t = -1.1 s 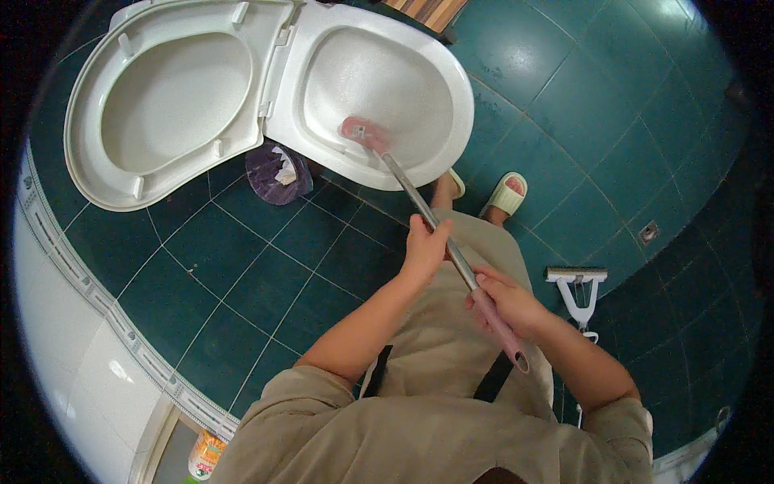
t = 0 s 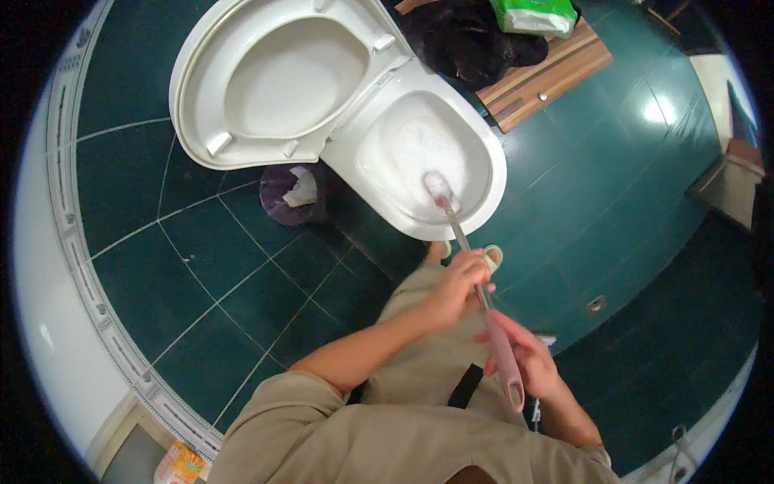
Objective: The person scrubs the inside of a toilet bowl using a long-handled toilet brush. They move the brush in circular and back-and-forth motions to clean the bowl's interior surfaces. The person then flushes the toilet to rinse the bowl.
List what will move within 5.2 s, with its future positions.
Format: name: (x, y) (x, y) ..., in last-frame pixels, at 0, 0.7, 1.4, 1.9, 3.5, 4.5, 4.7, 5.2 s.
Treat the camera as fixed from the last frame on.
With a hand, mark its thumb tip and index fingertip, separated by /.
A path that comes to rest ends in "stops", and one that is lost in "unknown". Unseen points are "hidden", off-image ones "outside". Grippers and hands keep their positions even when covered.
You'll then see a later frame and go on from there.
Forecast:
long-handled pink toilet brush: (468, 252) (444, 233) (446, 212) (452, 215) (464, 218) (456, 210) (477, 246) (484, 243)
left hand: (486, 289)/(487, 277) (464, 255)/(470, 245) (462, 238)/(463, 234) (471, 246)/(470, 242) (470, 263)/(470, 261) (469, 250)/(465, 247) (481, 280)/(480, 280) (486, 283)/(487, 279)
right hand: (505, 346)/(495, 306) (436, 350)/(430, 341) (466, 330)/(462, 320) (471, 334)/(469, 325) (462, 344)/(456, 337) (466, 329)/(465, 326) (483, 361)/(482, 357) (488, 358)/(486, 353)

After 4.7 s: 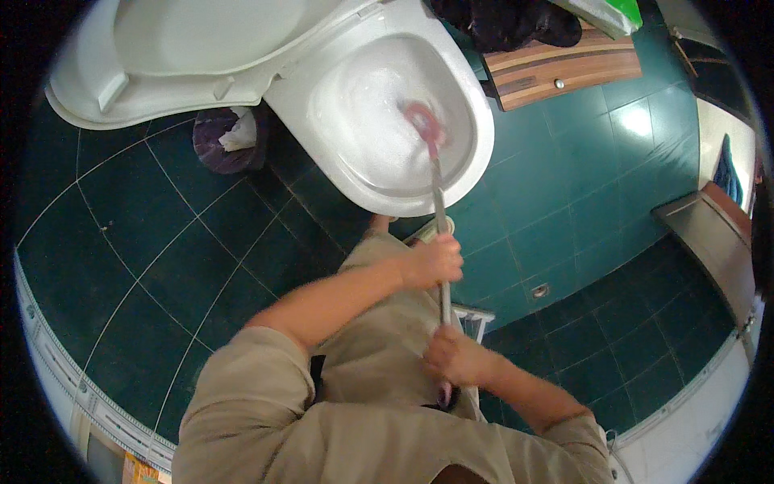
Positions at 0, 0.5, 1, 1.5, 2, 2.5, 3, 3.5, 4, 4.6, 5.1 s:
long-handled pink toilet brush: (441, 230) (450, 228) (454, 210) (440, 193) (466, 213) (438, 236) (451, 302) (455, 281) (455, 278) (460, 284) (465, 288)
white toilet lid with seat: (193, 41) (193, 41) (193, 41) (193, 41) (193, 41) (193, 41) (353, 115) (365, 112) stops
left hand: (439, 267)/(438, 268) (445, 273)/(446, 270) (445, 254)/(451, 250) (443, 240)/(440, 236) (465, 252)/(465, 250) (364, 214)/(393, 183) (319, 259)/(332, 222) outside outside outside outside
right hand: (434, 363)/(432, 359) (438, 358)/(436, 354) (445, 347)/(443, 342) (427, 346)/(426, 342) (456, 362)/(456, 354) (445, 358)/(447, 357) (437, 310)/(429, 302) (443, 298)/(442, 283) (443, 303)/(437, 282) (446, 300)/(439, 281) (454, 303)/(450, 284)

